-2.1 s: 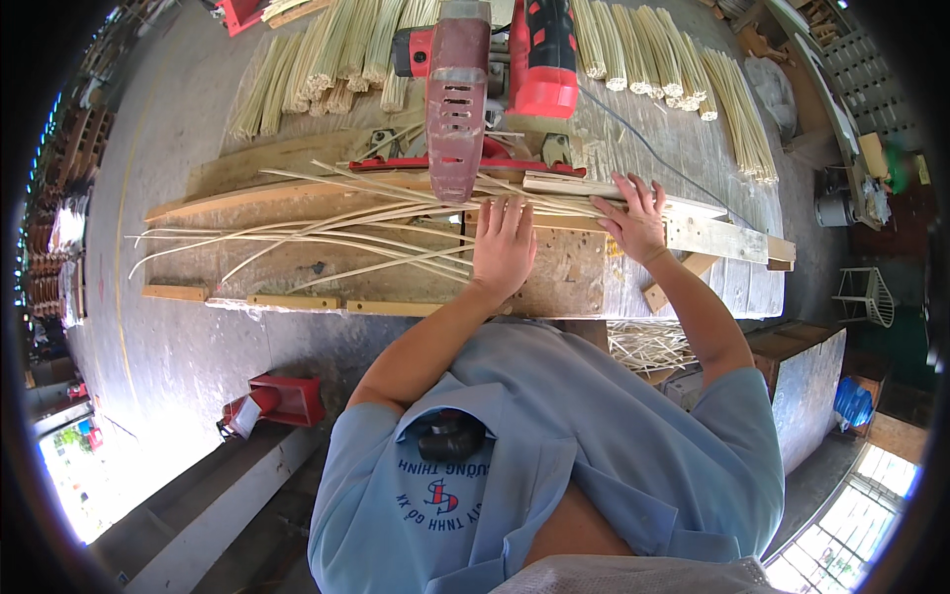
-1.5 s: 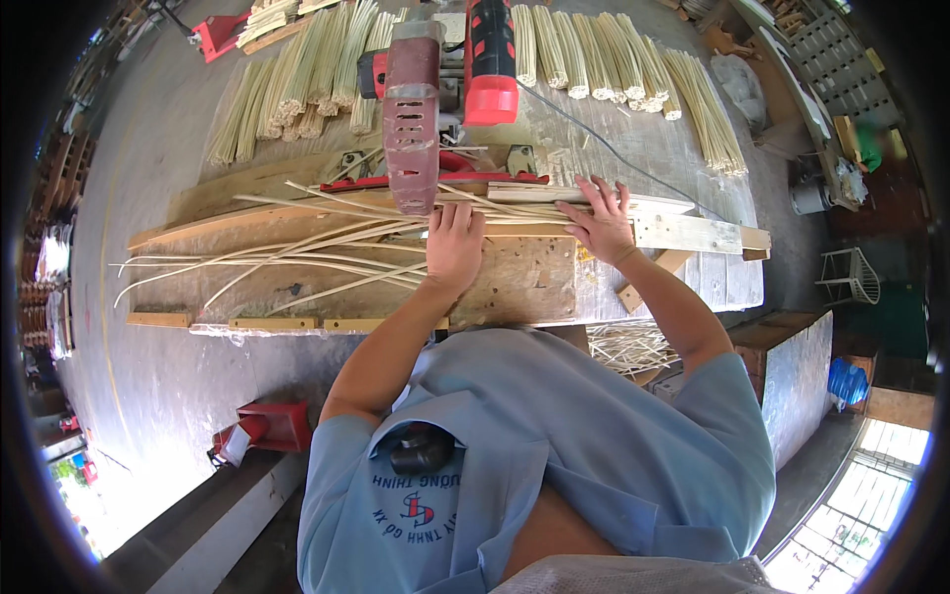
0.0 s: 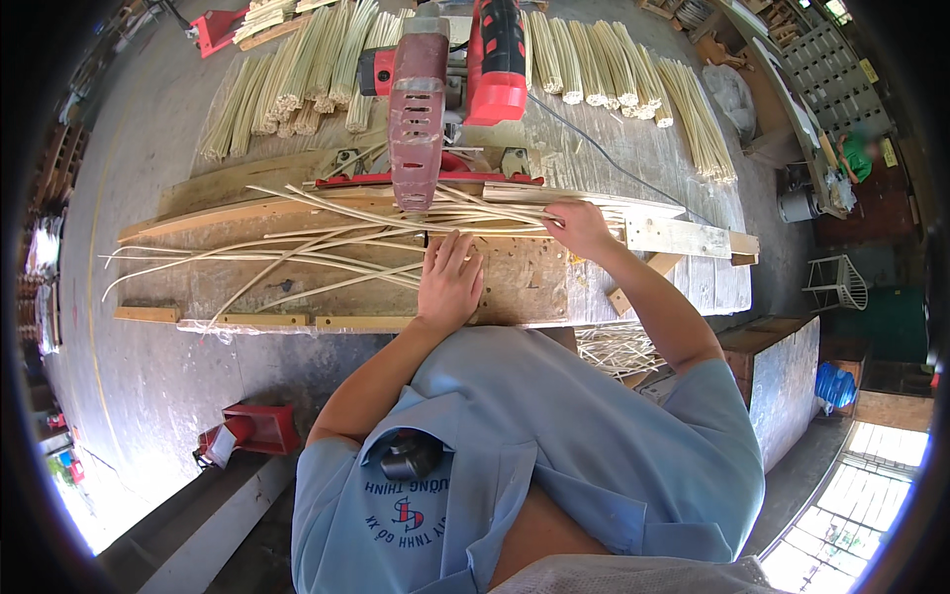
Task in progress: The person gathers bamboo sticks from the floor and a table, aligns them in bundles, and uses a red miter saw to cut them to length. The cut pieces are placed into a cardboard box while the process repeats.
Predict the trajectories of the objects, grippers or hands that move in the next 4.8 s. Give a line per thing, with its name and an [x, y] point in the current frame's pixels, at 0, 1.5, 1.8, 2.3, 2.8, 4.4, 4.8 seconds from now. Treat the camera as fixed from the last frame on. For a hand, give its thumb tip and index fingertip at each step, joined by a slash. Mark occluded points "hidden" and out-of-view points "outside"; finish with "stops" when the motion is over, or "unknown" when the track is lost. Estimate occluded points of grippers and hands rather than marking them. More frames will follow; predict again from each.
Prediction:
bundle of long bamboo sticks: [393, 232] [445, 216] [416, 220] [409, 214] [420, 214] [297, 265] [298, 266]
left hand: [479, 274]/[478, 256] [457, 275]/[456, 255] [439, 260]/[433, 238] [431, 226]/[418, 212] [435, 222]/[426, 211] [328, 311]/[335, 306] [357, 319]/[367, 316]
right hand: [546, 222]/[549, 215] [651, 366]/[655, 374] [617, 304]/[621, 297] [562, 237]/[559, 208] [558, 239]/[554, 215] [390, 298]/[391, 252] [408, 270]/[406, 258]

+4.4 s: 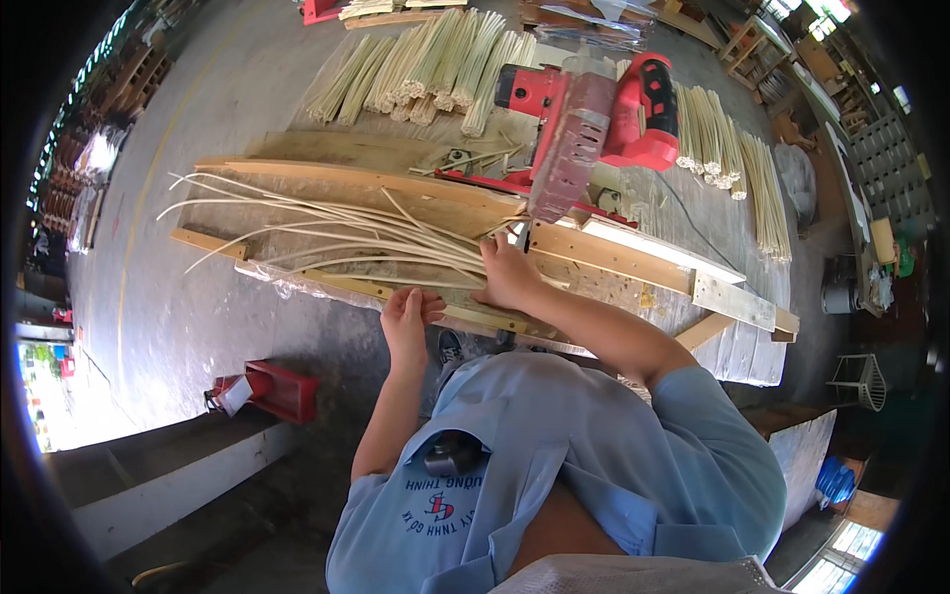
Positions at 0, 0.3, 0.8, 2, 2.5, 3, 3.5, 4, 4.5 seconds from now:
bundle of long bamboo sticks: [393, 238] [391, 239] [345, 175] [376, 203] [390, 182] [395, 175] [399, 173] [420, 190] [415, 192]
left hand: [416, 287]/[423, 285] [443, 302]/[451, 302] [389, 191]/[387, 157] [488, 222]/[465, 163] [490, 214]/[469, 155] [482, 209]/[469, 162] [484, 200]/[472, 152] [501, 220]/[489, 184] [487, 231]/[483, 206]
right hand: [476, 291]/[487, 249] [498, 270]/[498, 259] [436, 269]/[435, 258] [442, 282]/[438, 267] [439, 282]/[432, 263] [443, 281]/[436, 256] [436, 282]/[426, 257] [437, 279]/[431, 262] [430, 282]/[430, 268]

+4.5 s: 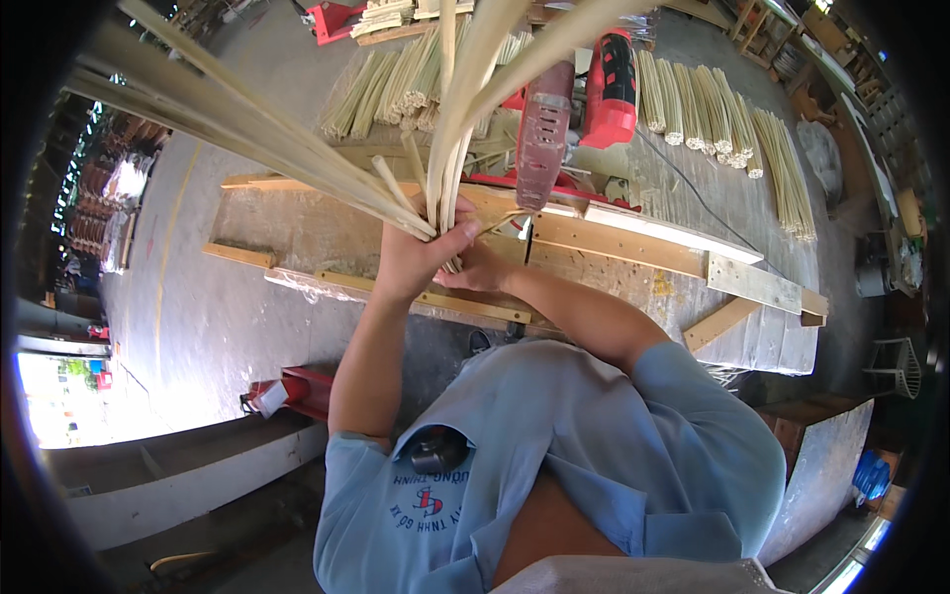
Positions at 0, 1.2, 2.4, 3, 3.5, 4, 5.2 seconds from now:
bundle of long bamboo sticks: [408, 196] [424, 257] [546, 289] [590, 284] [568, 279] [575, 286] [575, 298]
left hand: [467, 225]/[463, 202] [467, 267]/[472, 276] [610, 320]/[608, 308] [648, 311]/[635, 301] [648, 308]/[636, 301] [645, 308]/[634, 299] [639, 325]/[638, 317]
right hand: [435, 281]/[435, 268] [554, 303]/[560, 294] [670, 298]/[669, 299] [651, 318]/[655, 314] [662, 315]/[667, 305] [650, 337]/[639, 334] [684, 310]/[662, 309]

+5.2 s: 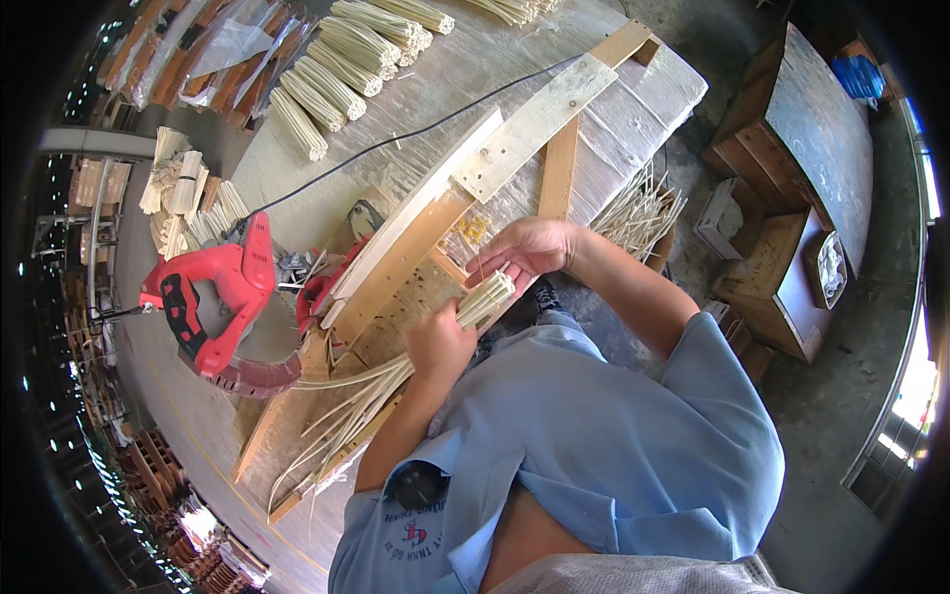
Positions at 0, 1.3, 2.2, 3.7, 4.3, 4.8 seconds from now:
bundle of long bamboo sticks: [389, 379] [374, 362] [371, 371] [281, 479] [221, 416] [251, 382]
left hand: [465, 315]/[459, 311] [458, 296]/[448, 289] [452, 304]/[446, 296] [272, 487]/[254, 464] [248, 465]/[232, 455] [294, 444]/[253, 428]
right hand: [483, 258]/[471, 276] [479, 262]/[464, 254] [451, 292]/[452, 275] [435, 402]/[443, 389] [325, 445]/[306, 435] [342, 423]/[319, 417]

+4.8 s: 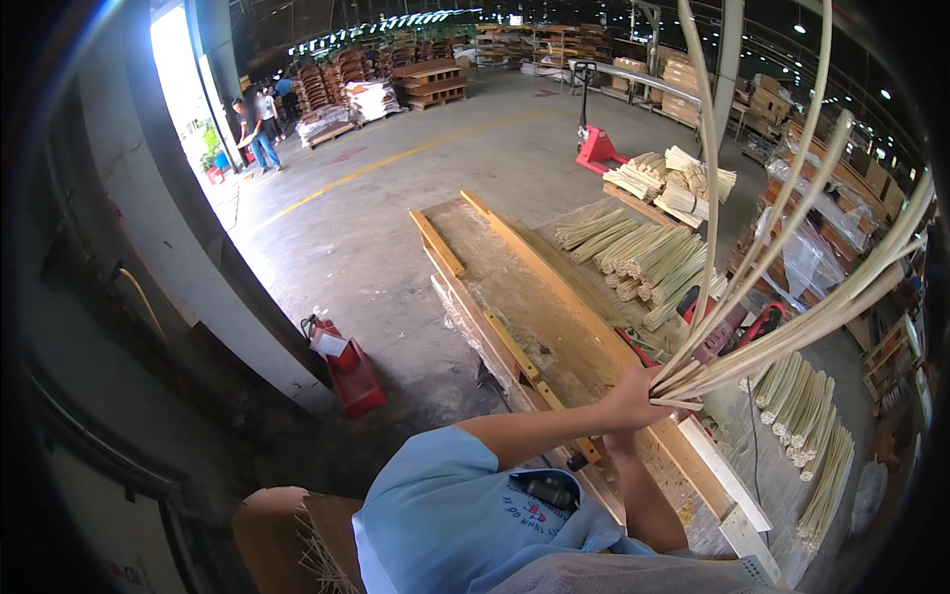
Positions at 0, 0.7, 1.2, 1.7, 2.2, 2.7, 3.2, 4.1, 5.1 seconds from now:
bundle of long bamboo sticks: [705, 364] [683, 304] [631, 293] [635, 316] [633, 324] [639, 324] [652, 317] [651, 310] [629, 332]
left hand: [683, 403]/[695, 365] [654, 364]/[657, 350] [604, 332]/[615, 334] [605, 315]/[647, 327] [612, 314]/[660, 331] [627, 325]/[624, 305] [615, 322]/[616, 323] [626, 322]/[627, 329] [607, 368]/[614, 351]
right hand: [602, 403]/[610, 382] [606, 400]/[612, 392] [589, 408]/[594, 413] [604, 428]/[595, 432] [613, 432]/[611, 437] [609, 425]/[607, 427] [616, 425]/[607, 435] [610, 429]/[601, 427] [623, 410]/[617, 421]

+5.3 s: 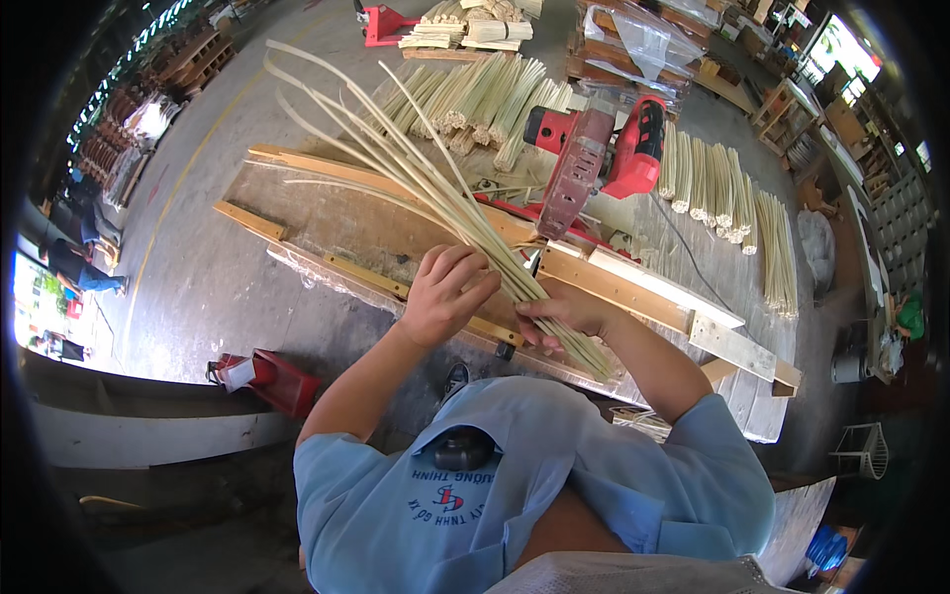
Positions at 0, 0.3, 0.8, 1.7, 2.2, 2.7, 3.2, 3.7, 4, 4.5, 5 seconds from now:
bundle of long bamboo sticks: [457, 215] [467, 233] [486, 245] [454, 264] [460, 251] [447, 251] [447, 249] [463, 252] [466, 259] [468, 256] [499, 249]
left hand: [486, 291]/[496, 276] [483, 308]/[498, 291] [490, 312]/[505, 296] [494, 338]/[491, 332] [497, 330]/[489, 326] [483, 323]/[473, 322] [470, 311]/[451, 310] [446, 301]/[432, 301] [450, 293]/[432, 295] [456, 296]/[434, 298] [448, 277]/[445, 271]
right hand: [519, 305]/[525, 322] [522, 317]/[521, 333] [527, 318]/[524, 335] [529, 349]/[532, 351] [530, 339]/[530, 342] [528, 339]/[535, 341] [531, 339]/[536, 338] [544, 337]/[548, 336] stops

